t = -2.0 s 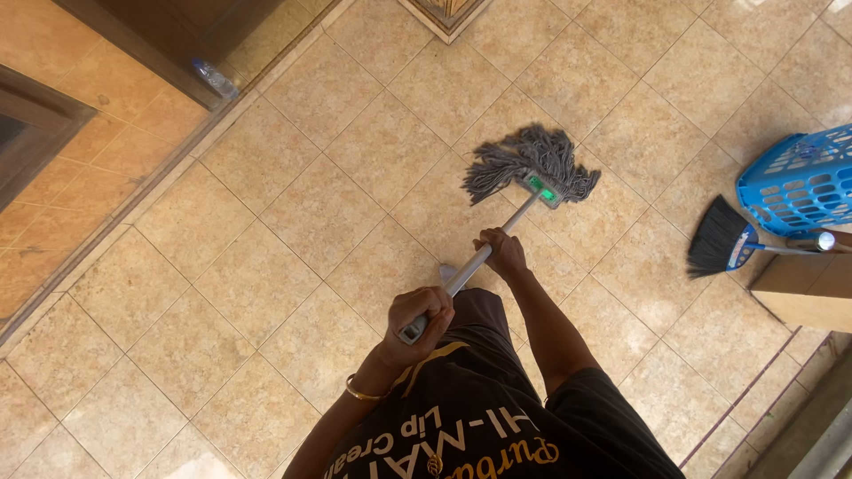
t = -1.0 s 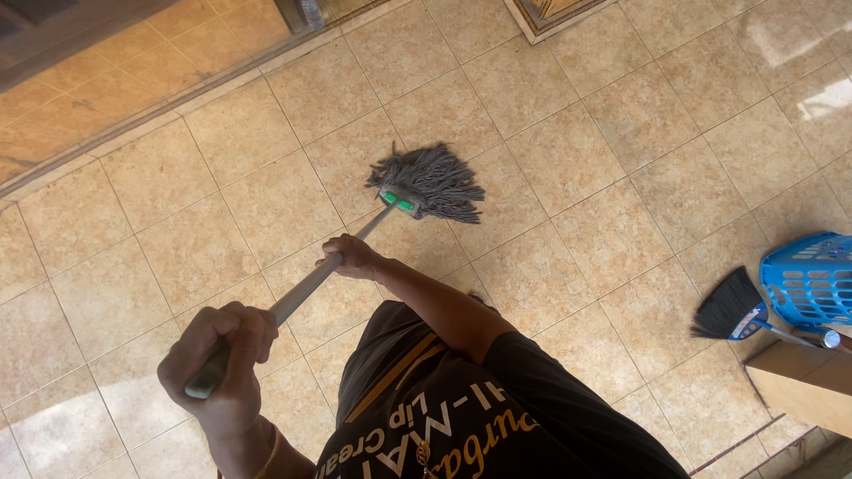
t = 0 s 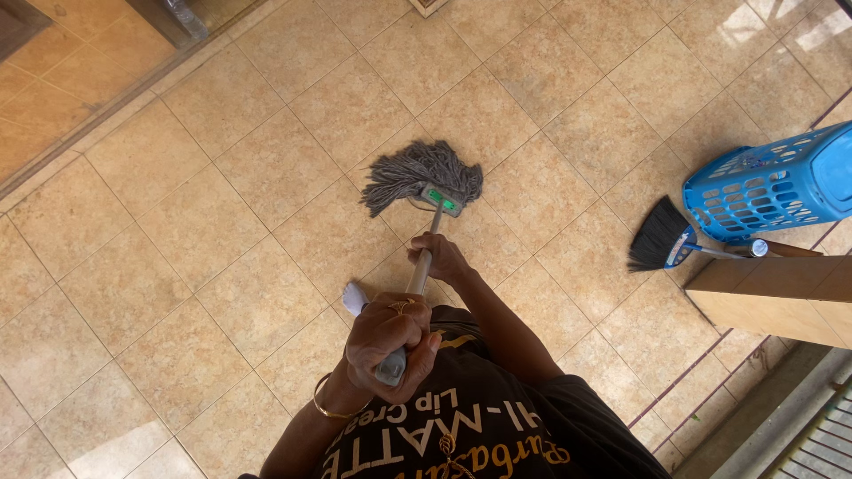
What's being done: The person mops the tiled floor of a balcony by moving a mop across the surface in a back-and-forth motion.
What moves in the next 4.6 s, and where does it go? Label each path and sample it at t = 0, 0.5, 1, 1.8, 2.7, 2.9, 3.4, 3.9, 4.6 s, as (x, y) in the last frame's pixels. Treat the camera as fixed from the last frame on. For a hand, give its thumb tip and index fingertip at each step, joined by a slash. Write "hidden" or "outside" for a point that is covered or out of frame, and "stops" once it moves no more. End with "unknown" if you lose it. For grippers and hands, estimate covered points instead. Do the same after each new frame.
gray string mop: (439, 209) (519, 219) (417, 218) (325, 251) (462, 296) (432, 305) (274, 411) outside (458, 458)
left hand: (434, 329)/(401, 352) (434, 311)/(404, 319) (271, 359)/(250, 384) (306, 408)/(286, 445) (350, 427)/(329, 440) (303, 457)/(282, 473) outside outside outside
right hand: (409, 255)/(425, 257) (452, 254)/(468, 257) (354, 285)/(374, 282) (323, 314)/(342, 307) (418, 305)/(431, 312) (391, 317)/(403, 323) (247, 426)/(271, 417) outside/(252, 477) (416, 439)/(426, 438)

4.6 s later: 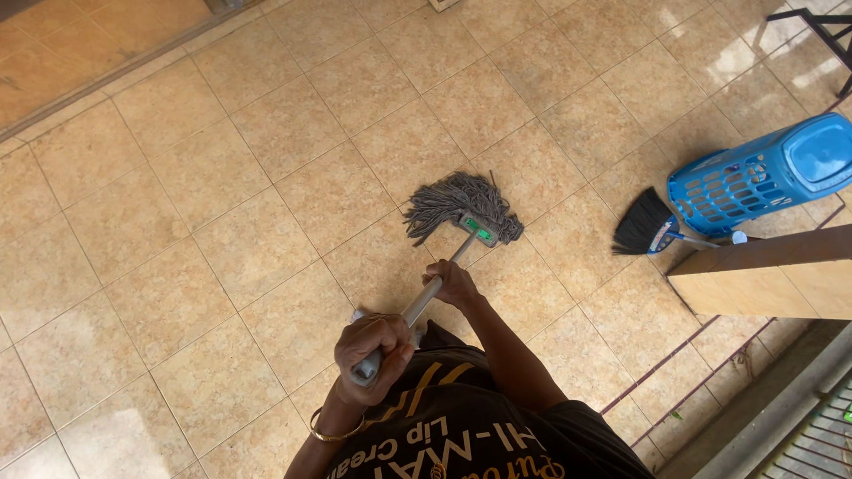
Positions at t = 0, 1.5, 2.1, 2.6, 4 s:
gray string mop: (474, 234) (367, 285) (514, 304) (516, 305) (377, 395)
left hand: (410, 340)/(384, 355) (386, 444)/outside (489, 458)/(457, 471) (420, 417)/(396, 432) outside
right hand: (424, 281)/(434, 282) (337, 356)/(359, 345) (461, 339)/(482, 343) (450, 325)/(465, 331) (349, 418)/(365, 417)

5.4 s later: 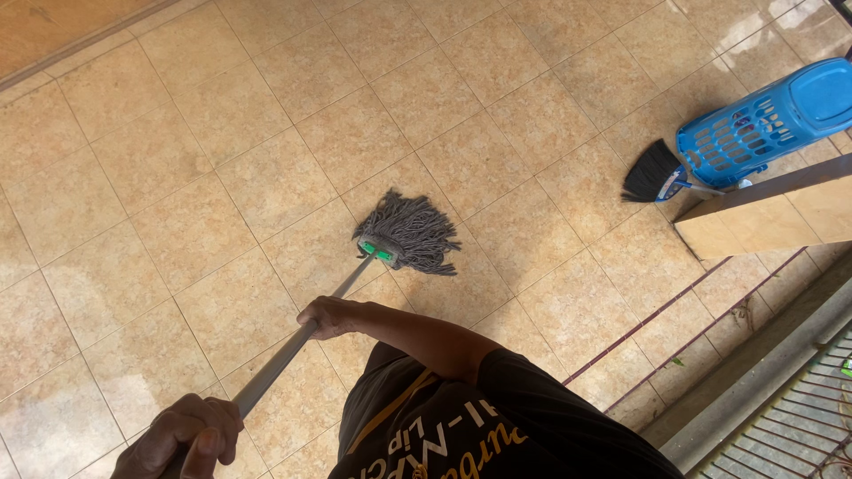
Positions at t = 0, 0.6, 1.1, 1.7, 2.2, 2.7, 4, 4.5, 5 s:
gray string mop: (373, 255) (458, 287) (588, 305) (565, 263) (397, 248) (408, 296) (487, 316) (331, 386) (416, 399)
left hand: (211, 422)/(208, 443) (441, 458)/outside (524, 408)/(501, 423) (437, 331)/(428, 354) (348, 364)/(341, 394) (347, 453)/outside (323, 429)/(313, 463) outside outside
right hand: (305, 337)/(319, 328) (404, 343)/(402, 338) (503, 331)/(518, 335) (460, 287)/(471, 292) (340, 299)/(355, 296) (360, 348)/(379, 346) (391, 352)/(409, 354) (292, 426)/(308, 414) (368, 422)/(384, 420)

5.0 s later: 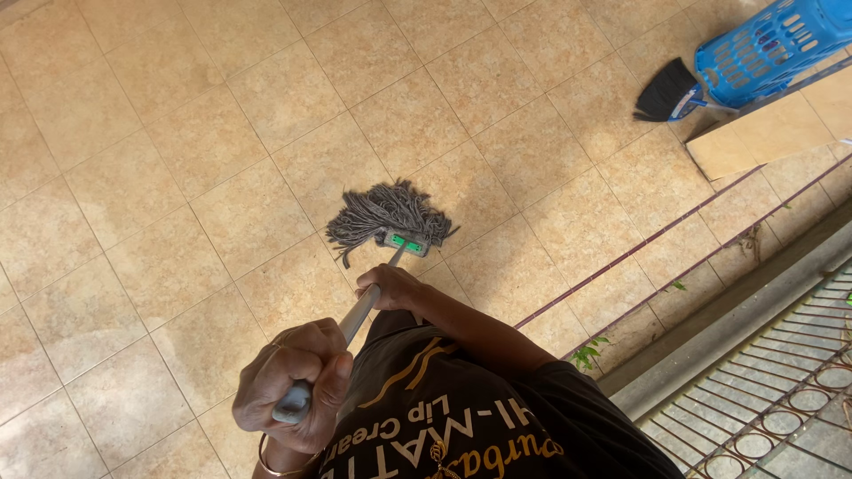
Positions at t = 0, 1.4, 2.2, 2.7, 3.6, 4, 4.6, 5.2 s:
gray string mop: (403, 247) (398, 189) (356, 177) (471, 148) (366, 122) (297, 120) (431, 35) outside
left hand: (342, 344)/(323, 378) (250, 309)/(256, 339) (328, 310)/(303, 339) (415, 228)/(390, 237) (250, 169)/(243, 196) (340, 143)/(324, 169) (408, 71)/(375, 81) (325, 14)/(307, 21)
right hand: (360, 297)/(376, 297) (334, 259)/(356, 254) (353, 250)/(368, 246) (444, 193)/(456, 198) (321, 193)/(346, 189) (305, 193)/(324, 185) (406, 123)/(425, 122) (398, 74)/(410, 82)

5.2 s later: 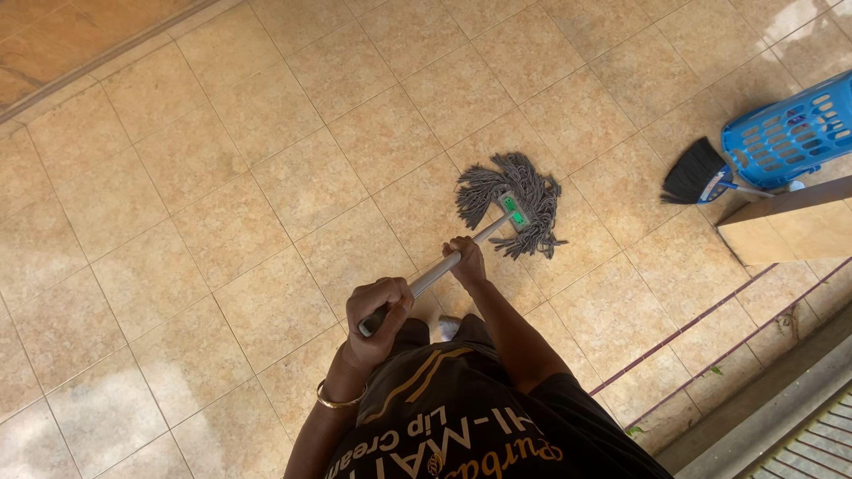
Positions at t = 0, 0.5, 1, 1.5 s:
gray string mop: (509, 216) (353, 218) (280, 243) (387, 190)
left hand: (405, 303)/(388, 316) (251, 297)/(229, 324) (291, 318)/(252, 347) (325, 291)/(294, 300)
right hand: (445, 247)/(458, 257) (308, 261)/(331, 263) (288, 280)/(308, 281) (371, 234)/(385, 240)

